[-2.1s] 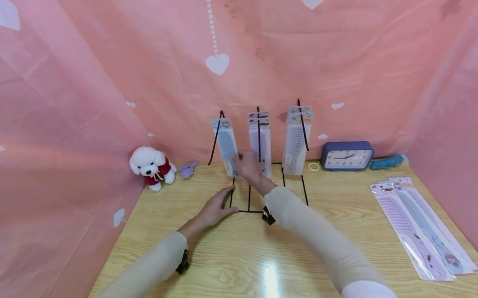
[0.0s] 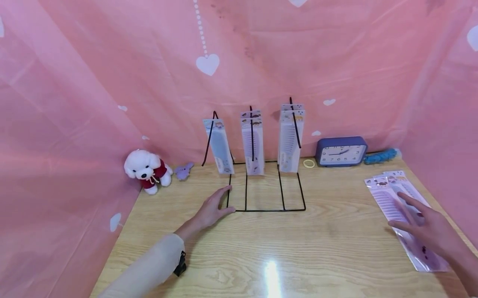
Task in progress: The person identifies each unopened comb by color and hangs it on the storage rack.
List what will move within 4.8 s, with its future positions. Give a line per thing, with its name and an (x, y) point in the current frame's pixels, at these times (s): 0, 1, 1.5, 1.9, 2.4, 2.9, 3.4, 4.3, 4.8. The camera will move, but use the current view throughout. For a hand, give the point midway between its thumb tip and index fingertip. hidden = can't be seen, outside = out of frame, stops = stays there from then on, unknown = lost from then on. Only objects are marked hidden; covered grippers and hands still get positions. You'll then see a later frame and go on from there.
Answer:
purple packaged comb: (403, 222) (407, 220) (407, 219) (414, 217) (408, 194) (357, 180) (304, 191) (294, 181) (270, 167)
right hand: (403, 204) (416, 210) (416, 208) (430, 198) (425, 181) (376, 173) (319, 178) (309, 170) (288, 162)

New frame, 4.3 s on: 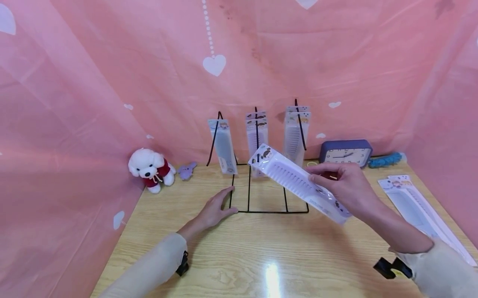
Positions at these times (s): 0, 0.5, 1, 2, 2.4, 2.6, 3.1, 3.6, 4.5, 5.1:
purple packaged comb: (299, 183) (274, 168) (259, 162) (260, 155) stops
blue packaged comb: (418, 217) (418, 217) (418, 217) (418, 217) (418, 217) (418, 217) (423, 221) (427, 222) (436, 212) (405, 184)
right hand: (314, 173) (292, 164) (276, 162) (337, 166) (404, 186) (424, 198) (429, 210) (433, 211) (447, 203) (408, 176)

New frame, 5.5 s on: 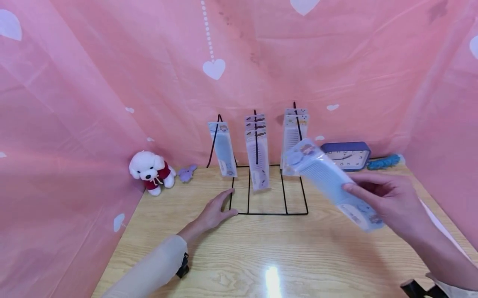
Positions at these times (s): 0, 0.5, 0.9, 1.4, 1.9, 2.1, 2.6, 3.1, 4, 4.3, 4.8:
blue packaged comb: (334, 185) (272, 194) (252, 188) (247, 181) (235, 166) (230, 163) (226, 156) (224, 154) (220, 159) stops
right hand: (351, 182) (290, 190) (268, 185) (260, 177) (249, 167) (243, 164) (239, 157) (236, 155) (232, 164) (237, 167) (260, 199)

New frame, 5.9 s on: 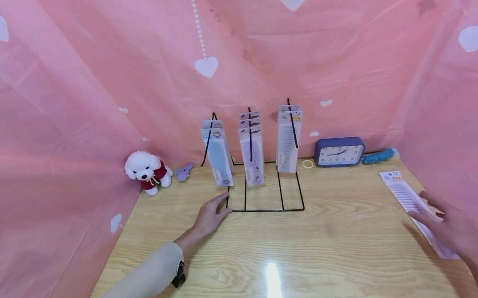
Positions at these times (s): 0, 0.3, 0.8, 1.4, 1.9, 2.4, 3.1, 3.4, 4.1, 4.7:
white packaged comb: (417, 210) (418, 212) (418, 213) (424, 216) (419, 200) (391, 194) (340, 182) (334, 180) (306, 163) (290, 152)
right hand: (424, 200) (426, 213) (432, 211) (434, 210) (431, 199) unknown

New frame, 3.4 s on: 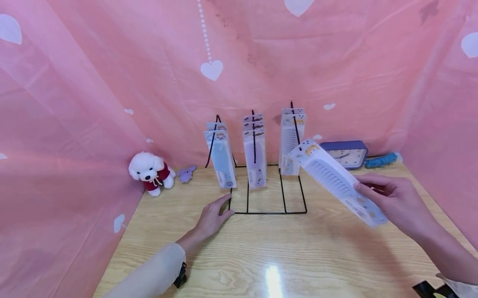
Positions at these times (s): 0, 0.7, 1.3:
white packaged comb: (338, 182) (309, 165) (294, 154)
right hand: (360, 183) (326, 170) (309, 160)

